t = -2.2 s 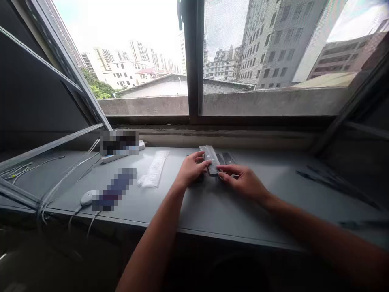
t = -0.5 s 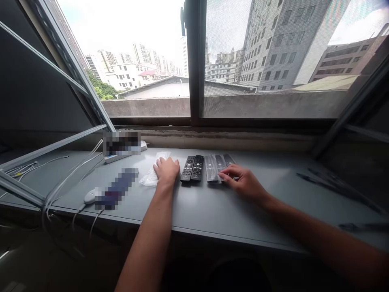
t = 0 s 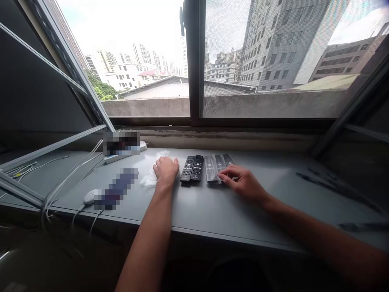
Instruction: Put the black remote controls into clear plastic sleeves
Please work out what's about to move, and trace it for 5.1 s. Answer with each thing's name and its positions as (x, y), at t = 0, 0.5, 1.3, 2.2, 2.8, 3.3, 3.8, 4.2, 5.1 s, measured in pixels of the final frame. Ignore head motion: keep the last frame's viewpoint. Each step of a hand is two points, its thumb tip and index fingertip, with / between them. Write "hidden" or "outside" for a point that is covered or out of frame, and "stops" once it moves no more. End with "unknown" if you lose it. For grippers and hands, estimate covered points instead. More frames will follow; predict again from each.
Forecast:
clear plastic sleeve: (155, 169) (194, 138) (201, 154) (195, 154) (197, 157) stops
left hand: (175, 159)/(169, 161) (191, 149)/(179, 131) (200, 153)/(202, 150) (204, 152)/(207, 153) (199, 150)/(205, 152) (192, 149)/(200, 148) (180, 148)/(191, 146) (173, 147)/(183, 146) (198, 146)/(202, 150)
right hand: (220, 176)/(218, 179) (220, 175)/(217, 172) (228, 168)/(222, 165) (225, 173)/(218, 163) (220, 181)/(213, 167) (221, 182)/(212, 167) (220, 184)/(213, 162) (220, 186)/(210, 170) (223, 185)/(216, 159)

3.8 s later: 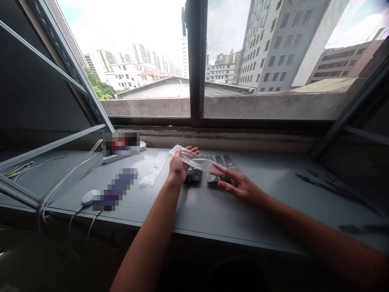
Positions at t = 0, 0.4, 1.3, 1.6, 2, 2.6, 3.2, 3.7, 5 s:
clear plastic sleeve: (194, 159) (196, 160) (198, 158) (190, 153) (187, 154) (183, 152) stops
black remote control: (198, 173) (198, 173) (198, 173) (198, 173) (198, 173) (198, 173) (195, 174) (196, 173) (212, 178)
left hand: (180, 148)/(191, 147) (173, 148)/(183, 146) (198, 147)/(202, 151) (190, 145)/(189, 148) (180, 143)/(180, 146) (174, 144)/(177, 147) stops
right hand: (220, 185)/(213, 162) (220, 187)/(211, 170) (223, 186)/(216, 160) (225, 183)/(220, 159) (215, 190)/(208, 176) (213, 194)/(206, 185) (205, 204)/(193, 187) (203, 205)/(191, 189) (215, 189)/(206, 187)

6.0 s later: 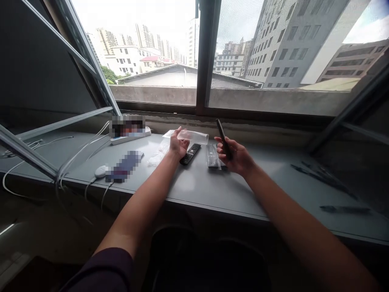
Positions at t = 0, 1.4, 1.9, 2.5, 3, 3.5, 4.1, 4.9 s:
clear plastic sleeve: (187, 135) (188, 133) (186, 133) (182, 132) (182, 132) (178, 133) (183, 130) (187, 132)
black remote control: (224, 140) (221, 144) (218, 144) (226, 143) (220, 138) (212, 143) (212, 146) (206, 145)
left hand: (181, 126)/(184, 129) (182, 124)/(185, 124) (182, 124)/(184, 125) (174, 126)/(178, 129) (172, 126)/(177, 128) (166, 127)/(173, 127) (184, 124)/(188, 124) (184, 125)/(192, 124)
right hand: (226, 138)/(221, 137) (224, 141)/(222, 142) (221, 143)/(220, 143) (216, 147)/(223, 140) (217, 144)/(218, 133) (214, 147)/(214, 140) (212, 147)/(212, 144) (212, 149)/(211, 147)

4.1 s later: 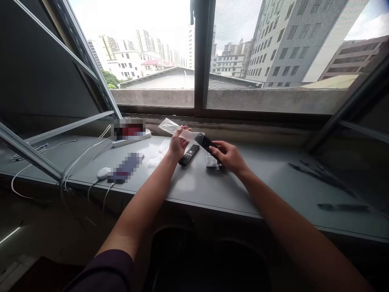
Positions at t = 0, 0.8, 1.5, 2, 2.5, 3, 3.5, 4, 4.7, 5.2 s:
clear plastic sleeve: (182, 132) (185, 134) (190, 135) (192, 135) (189, 132) (189, 129) (196, 123) (198, 124) (201, 129) (200, 133)
black remote control: (210, 147) (204, 146) (205, 145) (205, 145) (203, 145) (202, 143) (205, 140) (205, 137) (206, 140) (206, 140)
left hand: (182, 127)/(186, 127) (183, 127)/(190, 127) (191, 128)/(199, 128) (196, 131)/(204, 131) (196, 131)/(197, 128) (198, 131)/(200, 130) (203, 134)/(198, 142) (204, 135)/(200, 145) (203, 134)/(199, 146) (204, 137)/(198, 145)

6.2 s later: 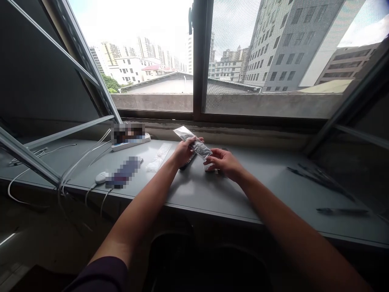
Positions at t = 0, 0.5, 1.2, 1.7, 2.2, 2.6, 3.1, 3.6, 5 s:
clear plastic sleeve: (193, 141) (195, 144) (198, 146) (200, 147) stops
right hand: (205, 159)/(205, 154) (206, 158)/(210, 160) (205, 160)/(203, 157) (207, 156)/(210, 159) (206, 154)/(203, 158) (206, 154)/(205, 160) (207, 152)/(207, 162) (208, 150)/(208, 160) (206, 153)/(206, 164)

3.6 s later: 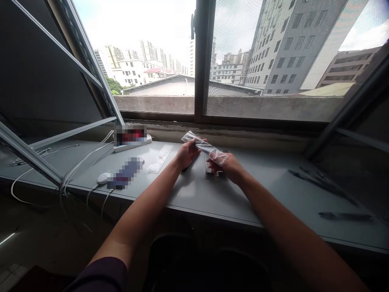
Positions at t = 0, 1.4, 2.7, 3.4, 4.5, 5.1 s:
right hand: (209, 153)/(209, 162) (207, 156)/(207, 166) (206, 158)/(207, 168) (209, 152)/(208, 163) (214, 145)/(207, 156) (205, 158)/(202, 168)

